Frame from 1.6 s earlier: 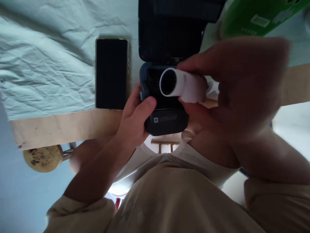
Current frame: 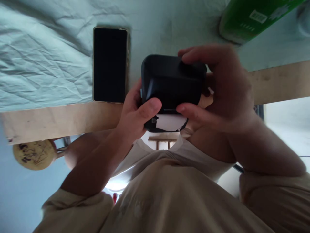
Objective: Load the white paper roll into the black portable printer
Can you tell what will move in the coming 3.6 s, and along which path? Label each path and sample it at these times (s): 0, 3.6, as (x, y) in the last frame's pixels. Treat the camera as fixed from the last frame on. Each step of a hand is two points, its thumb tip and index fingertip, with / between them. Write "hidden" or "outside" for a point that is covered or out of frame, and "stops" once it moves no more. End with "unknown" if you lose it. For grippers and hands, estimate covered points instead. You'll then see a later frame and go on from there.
left hand: (159, 91)/(163, 78) (158, 88)/(158, 81)
right hand: (176, 110)/(175, 67) (176, 90)/(179, 77)

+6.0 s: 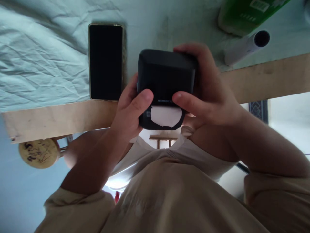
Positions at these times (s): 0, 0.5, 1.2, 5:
black portable printer: (166, 89) (165, 85) (168, 88) (158, 84)
white paper roll with narrow core: (166, 116) (166, 109) (172, 86) hidden
white paper roll with wide core: (247, 48) (247, 48) hidden (157, 85)
left hand: (144, 85)/(156, 77) (131, 68)/(156, 68) (148, 73)/(162, 72) (152, 89)/(150, 71)
right hand: (170, 102)/(170, 57) (185, 90)/(177, 48) unknown

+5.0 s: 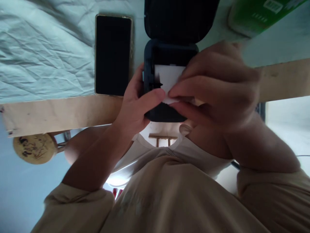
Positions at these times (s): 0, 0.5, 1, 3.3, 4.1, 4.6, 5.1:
white paper roll with narrow core: hidden (209, 63) (209, 63) (209, 63) (204, 65) (198, 65) (190, 66)
white paper roll with wide core: (170, 80) (177, 88) (173, 114) (270, 44) (255, 44) stops
left hand: (164, 84)/(161, 66) (170, 101)/(162, 73) unknown

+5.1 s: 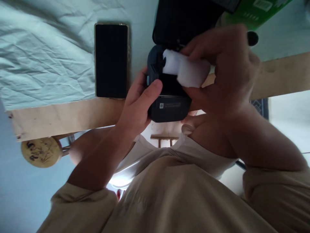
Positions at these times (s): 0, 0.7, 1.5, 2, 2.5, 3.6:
white paper roll with narrow core: (184, 67) (176, 72) (175, 77) (175, 88) (173, 108) (169, 109)
left hand: (160, 74)/(163, 69) (171, 100)/(160, 67) (173, 100)/(164, 68) (171, 103)/(163, 68) (167, 106)/(157, 63) (140, 68)/(154, 75)

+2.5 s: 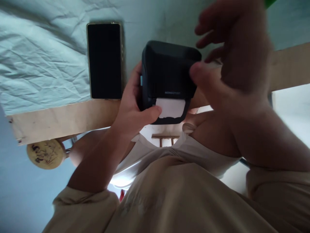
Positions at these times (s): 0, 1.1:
left hand: (163, 106)/(151, 62) (133, 67)/(149, 74)
right hand: (185, 82)/(187, 29) (176, 110)/(167, 50)

